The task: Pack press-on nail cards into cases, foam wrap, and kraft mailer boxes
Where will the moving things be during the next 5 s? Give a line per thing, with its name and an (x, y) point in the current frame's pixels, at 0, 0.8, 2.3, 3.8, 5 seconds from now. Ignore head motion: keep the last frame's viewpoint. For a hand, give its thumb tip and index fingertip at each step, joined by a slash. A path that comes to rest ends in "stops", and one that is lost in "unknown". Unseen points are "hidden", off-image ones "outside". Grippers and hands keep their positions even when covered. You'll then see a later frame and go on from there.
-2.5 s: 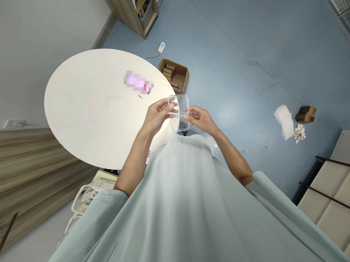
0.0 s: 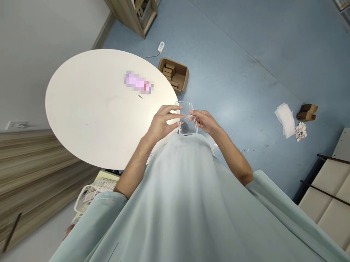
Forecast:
clear hinged plastic case: (187, 119) (175, 106) (185, 115) (178, 114) (188, 112)
left hand: (186, 122)/(185, 118) (176, 107)/(171, 109) (181, 116)/(178, 116) (174, 115)/(170, 109) (187, 115)/(183, 111)
right hand: (185, 108)/(191, 117) (185, 115)/(189, 119) (187, 105)/(187, 114) (181, 115)/(182, 105) (191, 113)/(192, 104)

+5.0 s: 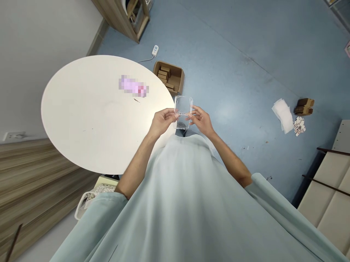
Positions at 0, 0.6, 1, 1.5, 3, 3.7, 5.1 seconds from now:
clear hinged plastic case: (184, 113) (187, 115) (189, 116) (187, 118) (124, 149) (118, 150) (121, 161)
press-on nail card: hidden hidden hidden hidden (144, 160) (120, 168) (126, 166)
left hand: (182, 115)/(178, 112) (187, 117)/(183, 115) (188, 118)/(183, 118) (186, 121)/(182, 116) (153, 155)/(146, 157) (127, 163)/(125, 164) (123, 164)/(122, 154)
right hand: (186, 114)/(187, 104) (192, 115)/(191, 115) (192, 117)/(193, 117) (191, 119)/(191, 118) (128, 144)/(136, 139) (122, 145)/(132, 139) (124, 152)/(123, 147)

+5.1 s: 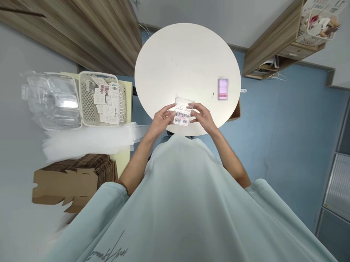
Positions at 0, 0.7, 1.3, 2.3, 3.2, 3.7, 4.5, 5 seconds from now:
clear hinged plastic case: (183, 111) (185, 114) (177, 117) (168, 120) stops
press-on nail card: (182, 118) (185, 115) (177, 117) (168, 120) stops
white foam wrap sheet: hidden hidden hidden hidden (78, 140) (75, 141) (126, 113) (192, 96)
left hand: (177, 112)/(176, 104) (183, 116)/(179, 105) (173, 120)/(169, 116) (159, 126)/(160, 121) (113, 142)/(115, 138) (104, 145)/(112, 145) (115, 116)/(89, 105) (193, 105)/(188, 100)
right hand: (190, 110)/(187, 105) (189, 121)/(190, 115) (179, 121)/(180, 116) (170, 121)/(171, 120) (120, 139)/(121, 139) (114, 142)/(115, 137) (146, 105)/(156, 102) (210, 112)/(213, 107)

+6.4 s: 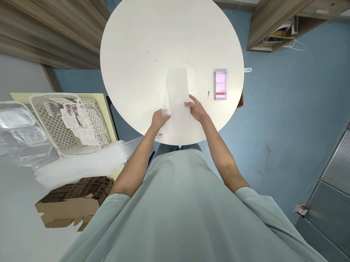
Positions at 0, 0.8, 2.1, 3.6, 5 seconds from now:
clear hinged plastic case: (159, 135) (159, 135) (160, 132) (192, 134) (196, 129)
press-on nail card: (159, 135) (159, 135) (160, 132) (192, 135) (196, 130)
white foam wrap sheet: (177, 103) (185, 102) (191, 113) (199, 122) (212, 119)
left hand: (170, 116)/(169, 112) (170, 119)/(168, 117) (158, 138)/(160, 128) (188, 139)/(196, 132) (192, 132)/(201, 129)
right hand: (183, 101)/(186, 95) (198, 94)/(201, 94) (201, 125)/(202, 122) (203, 133)/(203, 133) (206, 136)/(208, 136)

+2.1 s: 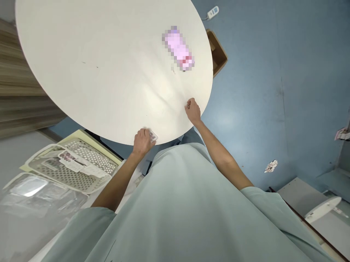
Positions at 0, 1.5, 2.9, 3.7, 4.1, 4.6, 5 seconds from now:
clear hinged plastic case: (151, 135) (183, 121) (184, 113) (184, 114) (181, 113) stops
press-on nail card: (151, 135) (183, 121) (184, 114) (185, 115) (183, 114) stops
white foam wrap sheet: (170, 100) (182, 105) (195, 94) (197, 95) (195, 96) (193, 95) (189, 90)
left hand: (154, 141)/(150, 131) (181, 127)/(186, 117) (181, 118)/(189, 111) (182, 117)/(187, 107) (181, 109)/(180, 108) (177, 106)/(176, 108) (175, 105)/(176, 107)
right hand: (187, 106)/(186, 103) (193, 113)/(192, 114) (199, 114)/(200, 113) (192, 116)/(195, 108) (180, 111)/(186, 98) (192, 102)/(196, 90) (189, 91)/(187, 78)

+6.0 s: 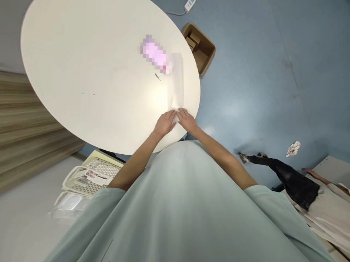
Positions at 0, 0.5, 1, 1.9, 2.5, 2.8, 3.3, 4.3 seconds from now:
clear hinged plastic case: (176, 116) (172, 123) (168, 127) (167, 126) (158, 119) (159, 118) (158, 118) (156, 116)
white foam wrap sheet: (176, 89) (153, 102) (144, 111) (145, 110) (141, 108) (142, 107) (139, 108) (145, 111)
left hand: (175, 123)/(178, 112) (173, 129)/(171, 120) (169, 133)/(164, 125) (164, 130)/(162, 123) (154, 124)/(157, 126) (154, 124)/(157, 126) (159, 122)/(152, 115) (155, 121)/(155, 122)
right hand: (180, 121)/(175, 113) (179, 122)/(170, 122) (172, 128)/(163, 126) (169, 125)/(164, 123) (159, 115)/(163, 116) (158, 114)/(162, 113) (164, 121)/(154, 117) (156, 113)/(157, 109)

